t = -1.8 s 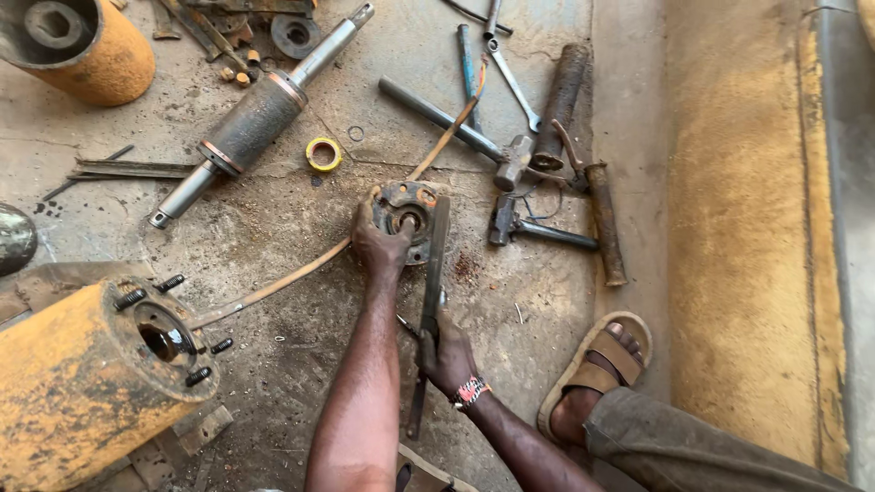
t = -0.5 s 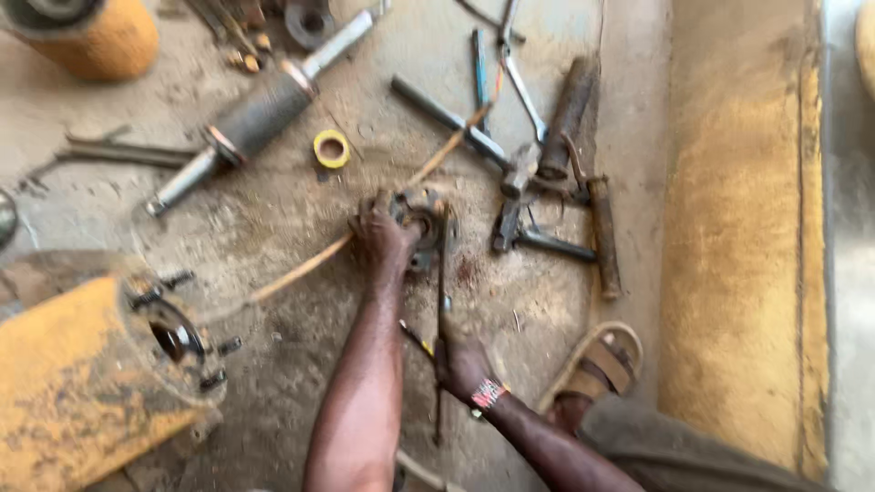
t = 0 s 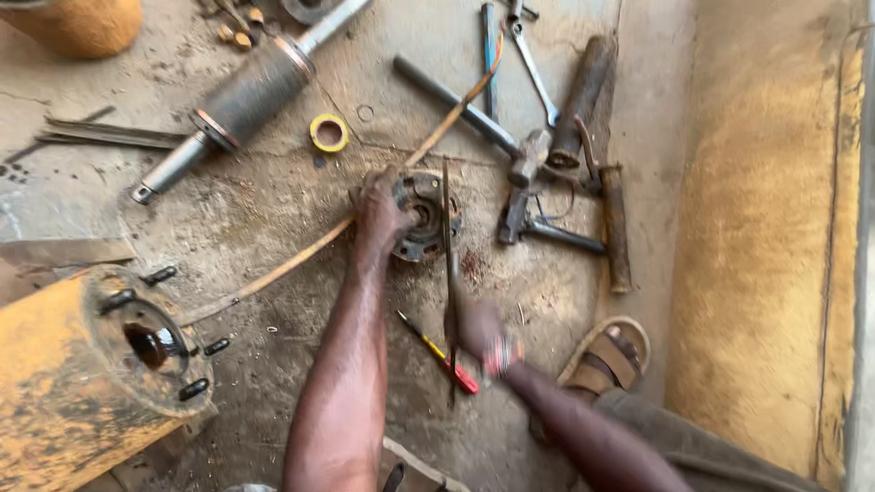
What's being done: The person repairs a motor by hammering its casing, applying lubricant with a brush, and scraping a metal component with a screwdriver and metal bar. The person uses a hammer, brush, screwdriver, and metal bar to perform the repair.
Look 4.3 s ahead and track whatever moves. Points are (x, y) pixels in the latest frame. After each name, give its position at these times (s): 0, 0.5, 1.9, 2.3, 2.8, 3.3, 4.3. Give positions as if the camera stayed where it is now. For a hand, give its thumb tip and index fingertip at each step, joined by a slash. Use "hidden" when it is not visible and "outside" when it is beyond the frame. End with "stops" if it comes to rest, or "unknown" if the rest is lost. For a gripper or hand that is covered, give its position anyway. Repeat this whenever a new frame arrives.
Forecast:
long flat metal bar: (450, 283) (453, 190) (464, 265) (452, 235) (447, 290) (448, 261) (444, 193)
round metal motor end cover: (420, 215) (418, 205) (427, 222) (414, 203) (402, 204) (410, 226) (413, 210)
left hand: (416, 208)/(398, 160) (418, 200)/(389, 163) (413, 206)/(417, 164) (411, 202)/(378, 160) (391, 199)/(377, 146) (415, 217)/(402, 162) (410, 209)/(372, 163)
right hand: (459, 297)/(455, 257) (459, 245)/(465, 210) (468, 265)/(469, 218) (459, 256)/(462, 208) (453, 259)/(450, 211) (455, 259)/(454, 211) (448, 214)/(448, 171)

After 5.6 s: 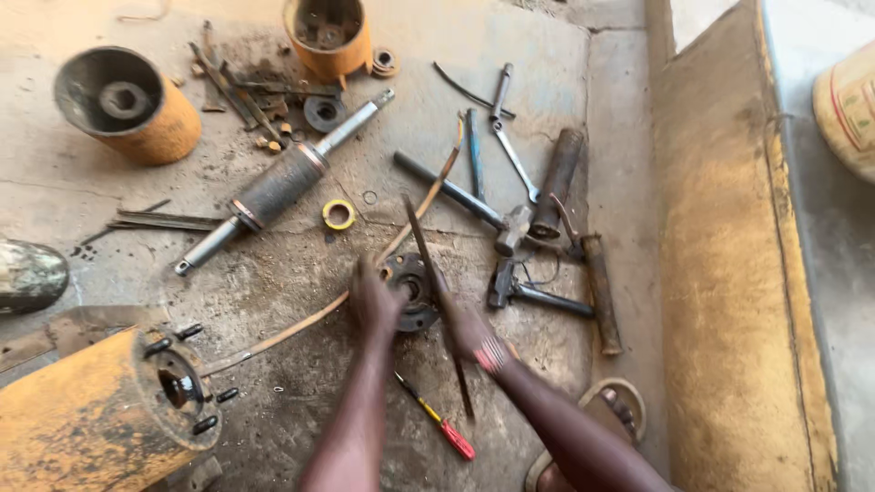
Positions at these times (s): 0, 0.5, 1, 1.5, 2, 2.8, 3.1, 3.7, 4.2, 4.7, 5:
long flat metal bar: (442, 307) (452, 340) (487, 390) (459, 299) (445, 271) (466, 334) (452, 341) (456, 380) (471, 381) (457, 330) (458, 393)
left hand: (404, 287)/(374, 255) (412, 285)/(394, 240) (406, 290)/(392, 235) (408, 288)/(393, 253) (412, 290)/(397, 254) (412, 296)/(373, 260) (416, 288)/(371, 264) (414, 294)/(380, 256) (407, 299)/(387, 257) (406, 294)/(386, 249) (401, 289)/(385, 246)
right hand: (450, 320)/(441, 271) (457, 355)/(457, 308) (473, 345)/(446, 305) (480, 318)/(450, 281) (474, 300)/(445, 267) (472, 349)/(469, 312) (457, 359)/(460, 332) (459, 355)/(457, 329) (464, 346)/(454, 321) (461, 334)/(449, 316) (462, 366)/(453, 333)

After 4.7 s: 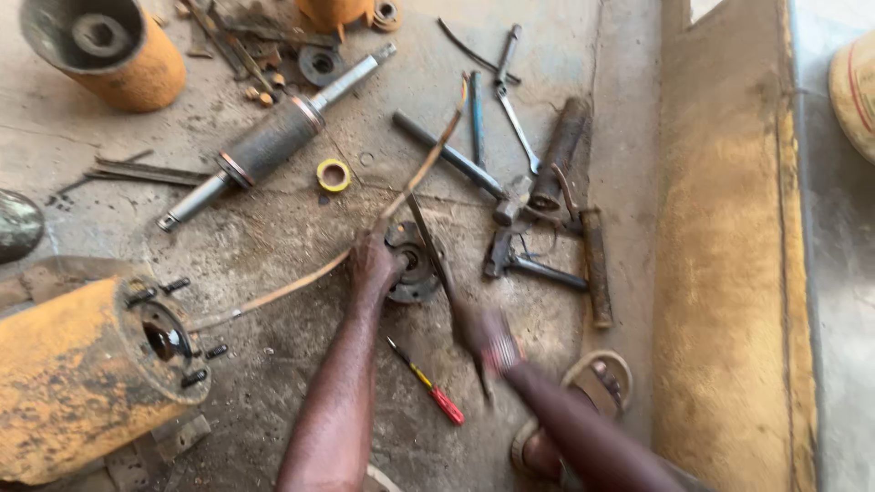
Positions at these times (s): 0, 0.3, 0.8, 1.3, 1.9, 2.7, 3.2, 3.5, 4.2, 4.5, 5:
long flat metal bar: (453, 297) (449, 358) (453, 322) (449, 279) (446, 274) (441, 253) (454, 284) (446, 242) (455, 292) (450, 327) (461, 351)
right hand: (456, 301)/(445, 282) (454, 333)/(447, 300) (451, 326)/(447, 309) (454, 294)/(458, 295) (457, 288)/(451, 253) (457, 272)/(439, 241) (455, 273)/(447, 259) (456, 279)/(451, 251) (463, 302)/(457, 272) (459, 328)/(448, 301) (461, 337)/(457, 305)

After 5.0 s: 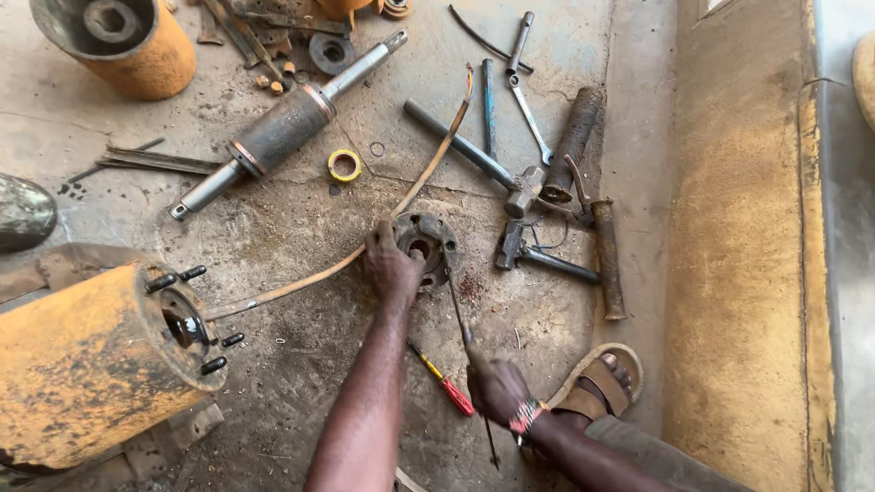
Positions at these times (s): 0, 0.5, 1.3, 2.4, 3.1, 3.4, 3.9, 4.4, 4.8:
long flat metal bar: (469, 348) (462, 306) (459, 342) (460, 265) (466, 288) (473, 342) (479, 350) (540, 279) (482, 311)
round metal motor end cover: (418, 251) (423, 266) (419, 258) (423, 269) (429, 274) (426, 274) (422, 258) (433, 269) (433, 269)
left hand: (416, 259)/(389, 218) (412, 261)/(411, 215) (414, 258)/(399, 211) (412, 244)/(412, 212) (426, 265)/(417, 218) (417, 268)/(396, 212) (418, 256)/(378, 201) (313, 220)/(296, 148) (242, 360)/(176, 283)
right hand: (469, 334)/(465, 302) (463, 286)/(457, 266) (466, 345)/(457, 316) (481, 286)/(468, 248) (475, 310)/(465, 277) (473, 328)/(458, 284) (485, 373)/(480, 354) (521, 318)/(514, 293) (458, 256)/(468, 220)

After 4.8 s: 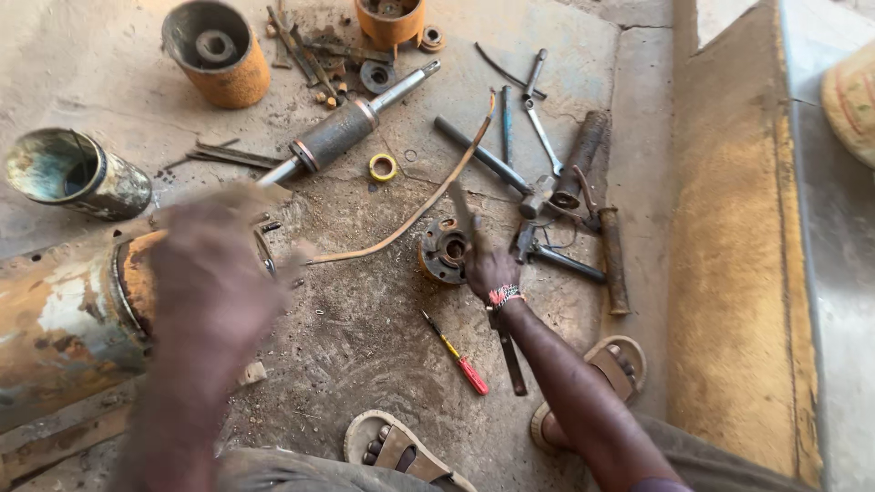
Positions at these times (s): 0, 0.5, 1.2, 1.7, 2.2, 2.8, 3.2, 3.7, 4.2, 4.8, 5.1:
long flat metal bar: (489, 288) (458, 284) (472, 232) (486, 238) (517, 260) (487, 285) (462, 308) (467, 313) (470, 332) (498, 276) (489, 315)
round metal motor end cover: (451, 251) (451, 251) (451, 251) (451, 251) (451, 251) (454, 256) (457, 253) (461, 257) (463, 261) (454, 274) (455, 256)
left hand: (310, 261)/(270, 201) (297, 210)/(272, 166) (347, 214)/(329, 168) (381, 208)/(372, 161) (401, 207)/(391, 168) (419, 233)/(420, 230) (414, 230)/(414, 234) (425, 230)/(421, 234) (429, 230)/(429, 235) (446, 227)/(428, 206) (415, 205)/(365, 198)
right hand: (469, 240)/(478, 209) (455, 271)/(442, 238) (457, 256)/(453, 229) (480, 242)/(458, 219) (492, 251)/(480, 230) (467, 276)/(467, 241) (457, 287)/(466, 258) (461, 282)/(467, 259) (470, 300)/(470, 264) (480, 260)/(481, 238) (473, 281)/(468, 253)

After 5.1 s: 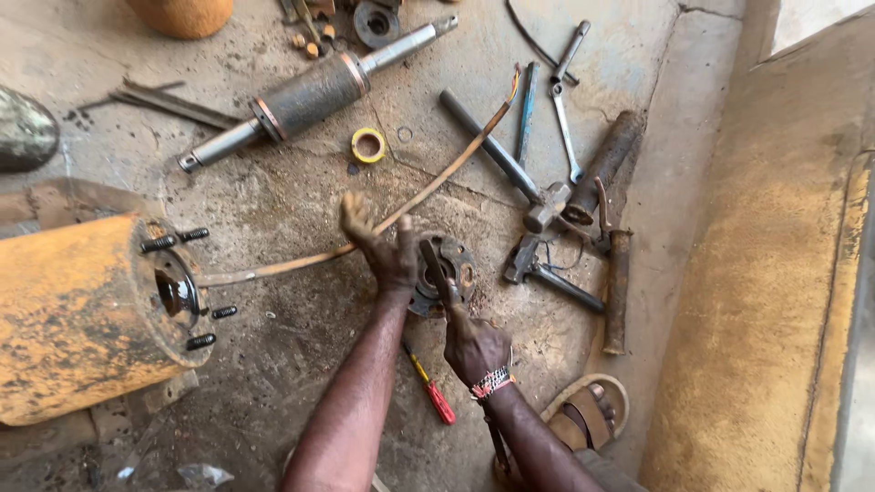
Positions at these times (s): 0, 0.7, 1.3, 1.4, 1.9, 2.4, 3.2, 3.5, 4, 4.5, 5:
long flat metal bar: (465, 353) (435, 362) (517, 331) (529, 327) stops
round metal motor end cover: (437, 275) (429, 274) (429, 267) (430, 266) (452, 261) (441, 242) (423, 252) stops
red and yellow screwdriver: (425, 377) (425, 377) (425, 377) (425, 377) (425, 377) (425, 377) (484, 321) (522, 306) (509, 268) (514, 266) (513, 242)
left hand: (399, 211)/(341, 190) (400, 219)/(350, 192) (409, 205)/(411, 211) (439, 237)/(418, 218) (469, 298)/(467, 276) (422, 283)/(422, 214) (423, 292)/(410, 220) (422, 296)/(421, 219) (420, 292)/(421, 220) (401, 272)/(425, 216) (410, 285)/(426, 222)
right hand: (455, 298)/(454, 266) (431, 311)/(440, 286) (525, 309)/(535, 291) (515, 289)/(532, 265) (508, 271)/(496, 259) (464, 306)/(466, 300) (481, 313)/(495, 305) (507, 292)/(530, 298) (512, 256)/(544, 253) (507, 256)/(555, 254) (502, 223)/(542, 218)

